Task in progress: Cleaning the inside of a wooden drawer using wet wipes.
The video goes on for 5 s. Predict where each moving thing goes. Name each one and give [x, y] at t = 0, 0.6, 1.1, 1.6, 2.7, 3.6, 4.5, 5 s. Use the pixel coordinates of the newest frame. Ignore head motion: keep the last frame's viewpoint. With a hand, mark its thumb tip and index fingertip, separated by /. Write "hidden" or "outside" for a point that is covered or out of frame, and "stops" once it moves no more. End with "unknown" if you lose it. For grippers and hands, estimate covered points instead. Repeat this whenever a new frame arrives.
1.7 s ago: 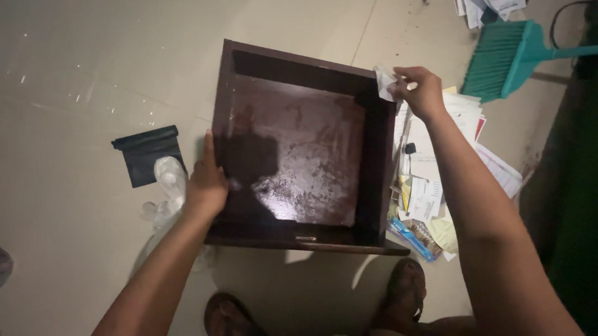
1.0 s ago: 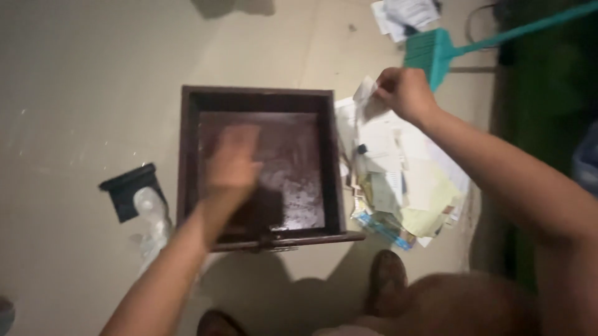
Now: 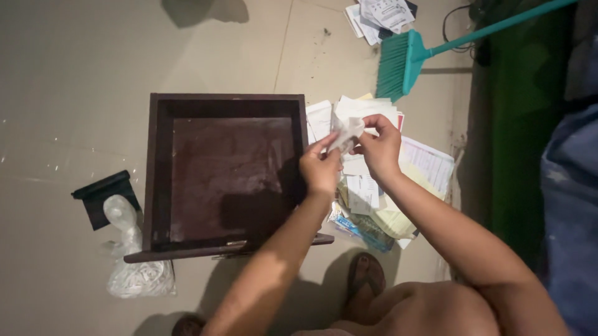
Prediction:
white wet wipe: [347, 134] [255, 146] [172, 152] [169, 116] [164, 136] [186, 166] [218, 157] [274, 116]
left hand: [338, 147]/[334, 133] [164, 160]/[161, 141] [152, 176]/[158, 169] [152, 173]/[160, 169] [153, 175]/[156, 168] [161, 173]/[165, 168] [155, 171]/[155, 161] [161, 171]/[159, 161]
right hand: [355, 131]/[357, 125] [265, 150]/[256, 142] [173, 164]/[165, 158] [172, 127]/[162, 132] [166, 143]/[169, 132] [187, 173]/[186, 171] [233, 155]/[218, 144] [275, 124]/[274, 117]

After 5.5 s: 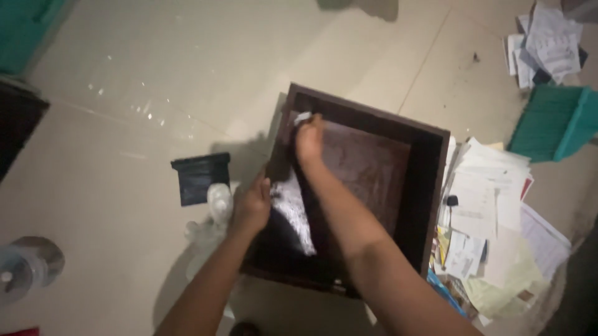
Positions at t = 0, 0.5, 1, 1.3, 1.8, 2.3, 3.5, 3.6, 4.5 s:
white wet wipe: [304, 119] [319, 123] [300, 114] [300, 116] [286, 151] [340, 163] [330, 179] [327, 183] [301, 158]
left hand: [268, 179]/[266, 162] [271, 177]/[268, 162] [275, 182]/[273, 163] [275, 182]/[270, 166] [271, 177]/[267, 163] [332, 197]/[324, 156] [322, 179]/[316, 176] [317, 180]/[313, 182] [290, 186]/[276, 165]
right hand: [311, 124]/[313, 121] [327, 130]/[323, 127] [302, 120]/[299, 112] [301, 126]/[299, 120] [291, 160]/[287, 155] [344, 168]/[338, 155] [326, 195]/[327, 179] [322, 199]/[323, 182] [308, 154]/[309, 152]

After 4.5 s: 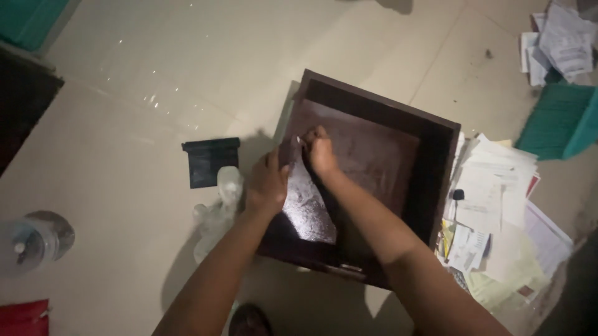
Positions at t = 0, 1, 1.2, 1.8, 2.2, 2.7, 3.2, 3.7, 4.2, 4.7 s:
white wet wipe: [300, 142] [404, 131] [380, 132] [288, 134] [356, 144] [333, 106] [310, 65] [362, 102] [400, 136] [312, 103]
right hand: [307, 139]/[308, 136] [404, 137]/[402, 136] [391, 134]/[386, 137] [295, 139]/[288, 135] [359, 146]/[360, 144] [405, 103]/[403, 102] [316, 67]/[313, 65] [368, 109]/[361, 96] [402, 139]/[404, 135] [317, 107]/[318, 103]

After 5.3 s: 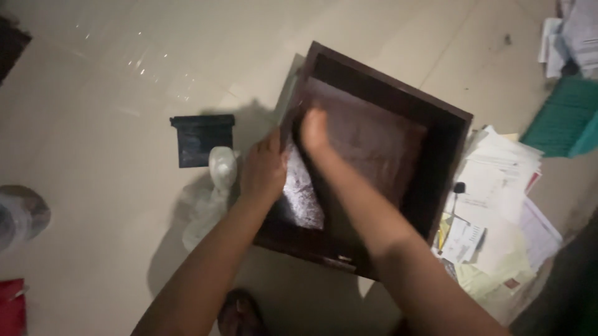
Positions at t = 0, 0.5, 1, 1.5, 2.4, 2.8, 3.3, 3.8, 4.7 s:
white wet wipe: [333, 115] [346, 141] [316, 174] [328, 173] [352, 170] [365, 165] hidden hidden hidden
right hand: [309, 110]/[302, 108] [346, 149]/[344, 144] [331, 175]/[318, 171] [277, 198]/[270, 191] [356, 182]/[349, 177] [375, 178]/[363, 176] [376, 245]/[380, 245] [402, 150]/[401, 153] [408, 128]/[405, 130]

